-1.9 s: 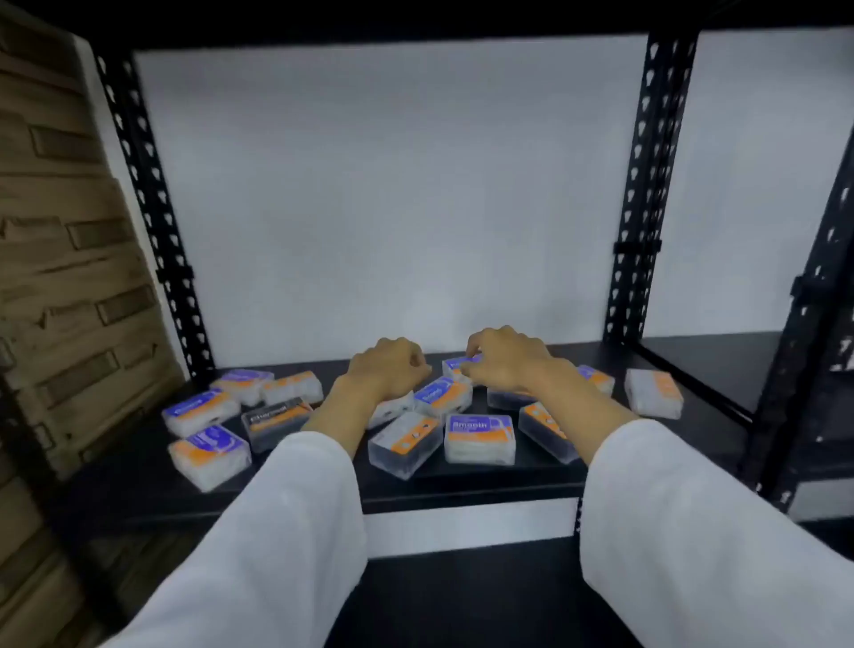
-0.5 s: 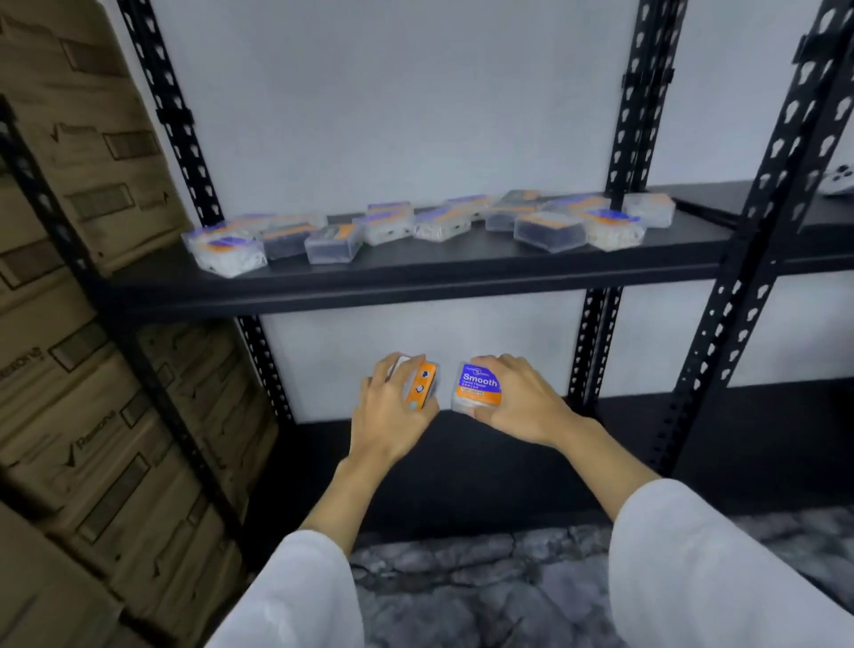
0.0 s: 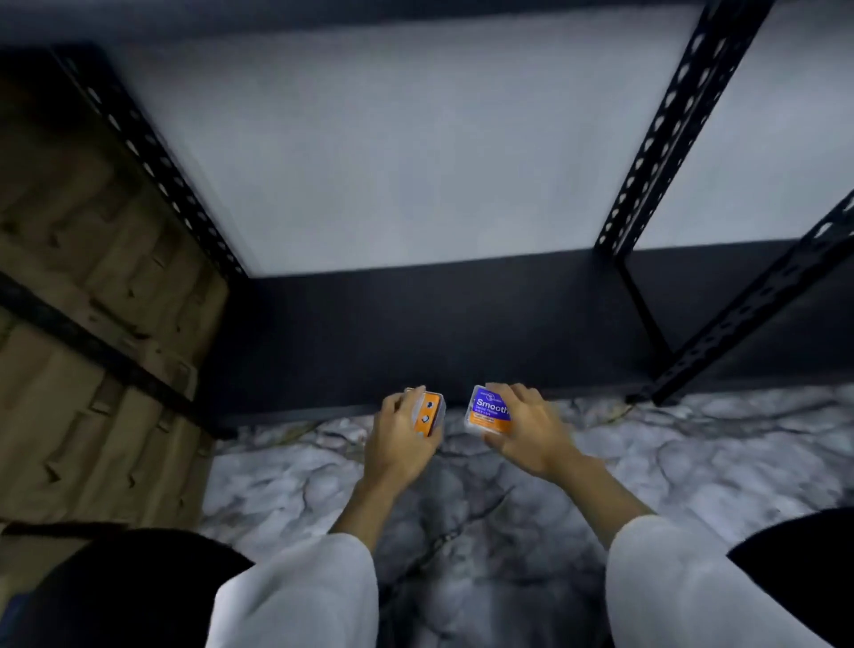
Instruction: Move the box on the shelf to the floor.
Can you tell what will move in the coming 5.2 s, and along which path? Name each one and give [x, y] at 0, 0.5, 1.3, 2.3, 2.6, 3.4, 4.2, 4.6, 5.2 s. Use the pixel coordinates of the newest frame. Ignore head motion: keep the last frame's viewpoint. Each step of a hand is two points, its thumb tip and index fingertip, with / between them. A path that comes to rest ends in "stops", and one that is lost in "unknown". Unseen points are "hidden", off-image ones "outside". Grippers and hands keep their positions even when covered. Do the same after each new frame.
clear floss box with orange and white label: [427, 412] [442, 437] [440, 435] hidden hidden hidden hidden [428, 444] [428, 444]
purple Smooth floss box: [488, 410] [483, 445] [479, 439] hidden hidden hidden hidden [495, 452] [495, 452]
black Charcoal floss box: outside outside outside outside outside outside outside [458, 302] [475, 425]
dark floss box with orange label: outside outside outside outside outside outside outside [583, 314] [542, 434]
left hand: [444, 422]/[424, 388] [451, 448]/[440, 424] [438, 435]/[437, 422] outside outside outside outside [472, 337]/[449, 284] [489, 442]/[475, 415]
right hand: [481, 434]/[489, 384] [478, 456]/[484, 418] [485, 441]/[482, 412] outside outside outside outside [564, 346]/[574, 288] [537, 450]/[537, 418]

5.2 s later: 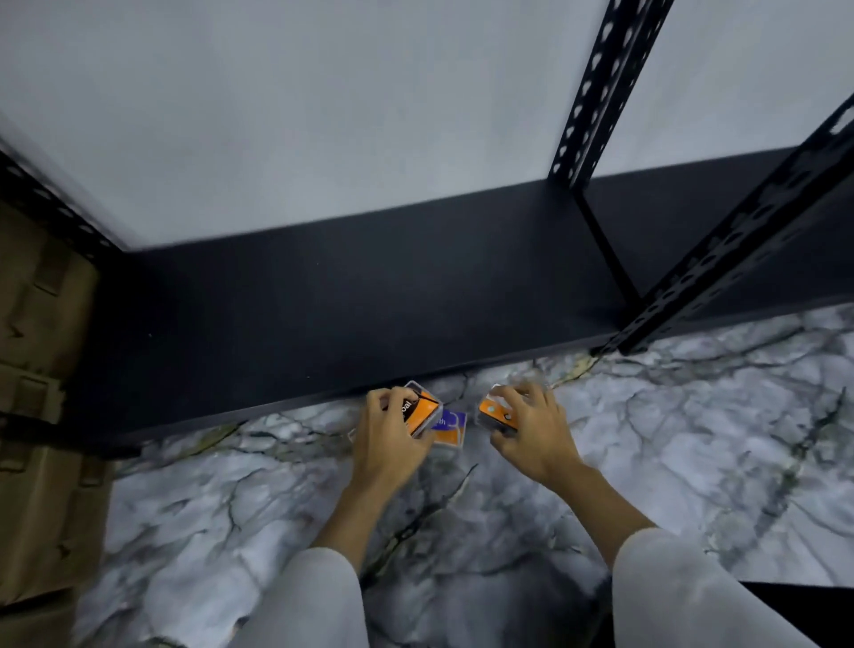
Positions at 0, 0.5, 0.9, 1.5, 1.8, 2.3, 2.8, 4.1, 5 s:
black Charcoal floss box: [419, 409] [442, 415] [442, 411] [430, 415] stops
dark floss box with orange label: [499, 409] [487, 414] [485, 402] outside hidden hidden hidden hidden hidden
blue and orange floss box: outside outside outside outside outside outside hidden hidden [486, 415]
left hand: [436, 428]/[418, 398] [447, 427]/[439, 395] [435, 401]/[430, 385] outside unknown
right hand: [494, 431]/[492, 391] [483, 427]/[490, 393] [480, 399]/[478, 380] outside unknown

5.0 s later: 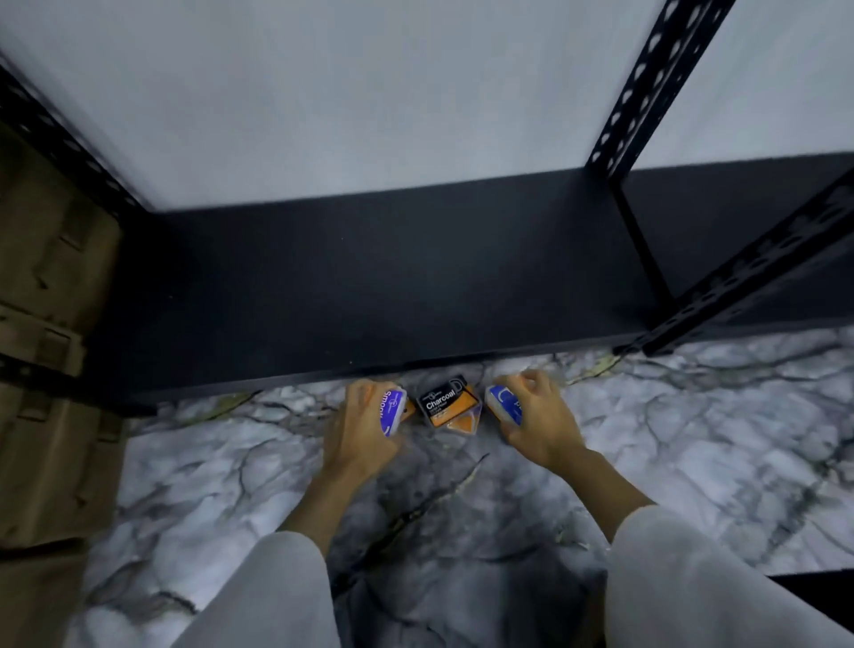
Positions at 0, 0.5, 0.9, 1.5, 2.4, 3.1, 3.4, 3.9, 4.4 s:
purple and orange floss box: [391, 410] [392, 404] [393, 405] [370, 458] stops
blue and orange floss box: [504, 405] [499, 406] [499, 404] [531, 460] stops
left hand: [398, 434]/[396, 390] [391, 430]/[388, 384] [399, 424]/[392, 386] [357, 225]/[370, 226] unknown
right hand: [493, 416]/[496, 383] [492, 418]/[498, 386] [495, 418]/[500, 376] [562, 236]/[544, 230] unknown

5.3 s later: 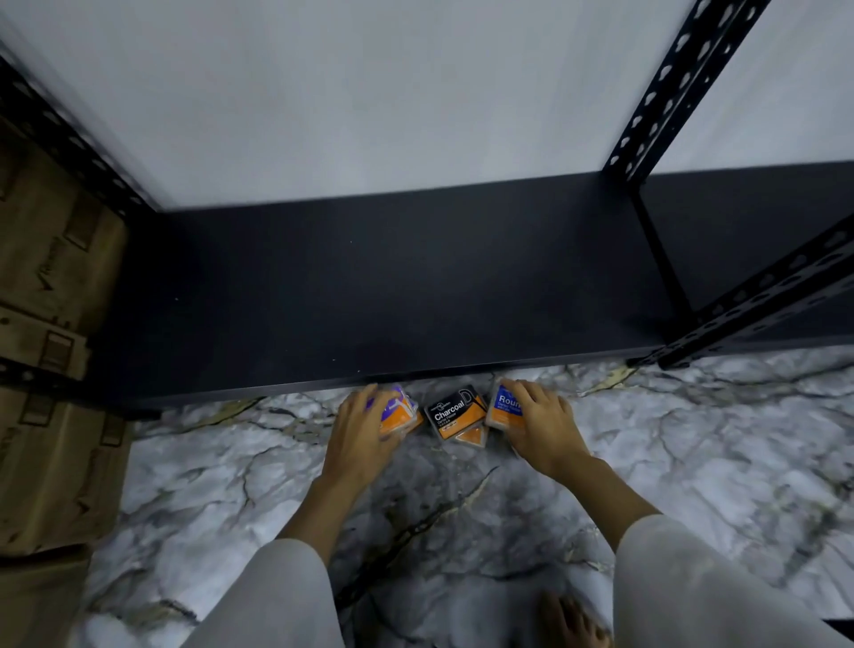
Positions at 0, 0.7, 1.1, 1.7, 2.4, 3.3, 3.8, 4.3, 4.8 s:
blue Round floss box: [506, 405] [528, 438] [528, 438] [528, 438] [528, 438] [528, 438] [528, 438] [528, 438] hidden
black Charcoal floss box: hidden hidden hidden hidden hidden hidden hidden [353, 397] [376, 415]
blue Round floss box: outside outside outside outside hidden hidden hidden [525, 380] [514, 409]
left hand: [404, 428]/[392, 390] [208, 192]/[237, 200] unknown
right hand: [504, 425]/[504, 378] [451, 150]/[440, 168] unknown

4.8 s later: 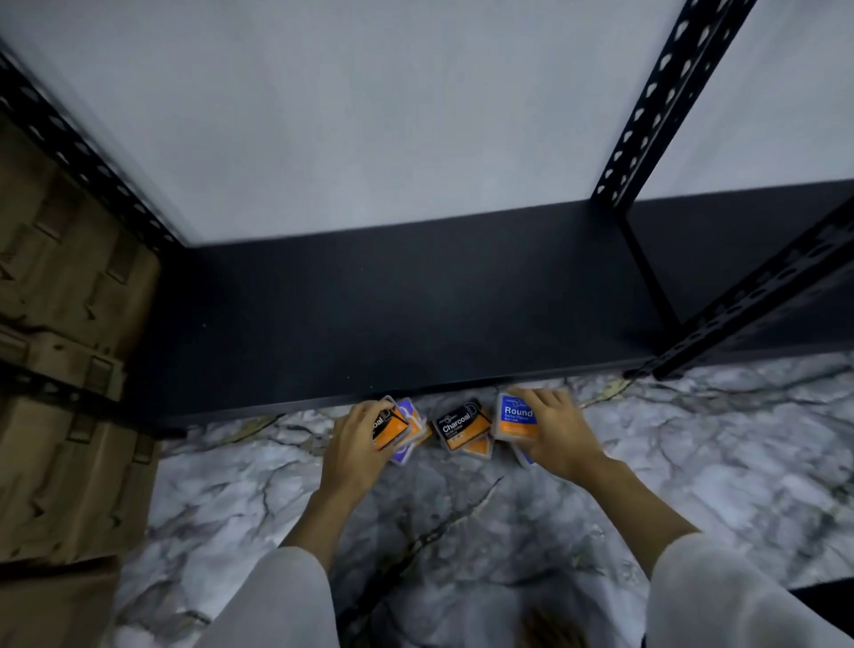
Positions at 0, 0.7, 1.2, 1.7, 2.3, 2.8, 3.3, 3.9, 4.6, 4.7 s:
black Charcoal floss box: [388, 425] [387, 430] [372, 479] stops
black Charcoal floss box: outside outside outside outside outside outside outside hidden [366, 341] [362, 374]
blue Round floss box: outside outside outside outside outside hidden outside hidden [541, 320] [508, 356]
left hand: [403, 442]/[391, 406] [393, 401]/[394, 382] [420, 153]/[428, 174] unknown
right hand: [511, 434]/[515, 384] [524, 405]/[520, 369] [759, 159]/[709, 118] unknown

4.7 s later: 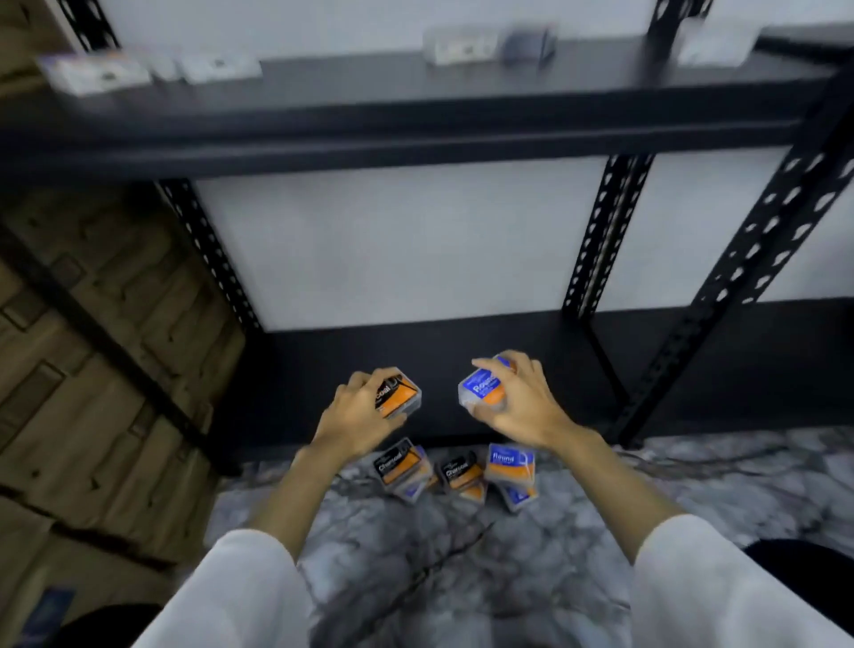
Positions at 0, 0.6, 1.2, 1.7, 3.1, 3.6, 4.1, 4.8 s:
black Charcoal floss box: [396, 394] [397, 455] [398, 453] [399, 451] hidden hidden hidden [391, 458]
blue Round floss box: [483, 387] [449, 457] [448, 464] [449, 459] hidden hidden hidden [464, 470]
blue Round floss box: [96, 71] [96, 71] [96, 71] [96, 71] [96, 71] [110, 54] outside [416, 313]
clear floss box with orange and white label: [219, 65] [219, 65] [219, 65] [219, 65] [219, 65] [201, 53] [263, 37] [521, 278]
left hand: [402, 416]/[396, 373] [404, 470]/[390, 435] [407, 470]/[394, 430] [408, 470]/[396, 429] [55, 25]/[51, 5] [123, 55]/[90, 23] [89, 3]/outside [442, 327]/[423, 293]
right hand: [469, 409]/[473, 365] [443, 475]/[447, 429] [444, 481]/[445, 445] [444, 473]/[445, 439] outside [160, 49]/[201, 14] [215, 22]/outside [504, 310]/[523, 257]

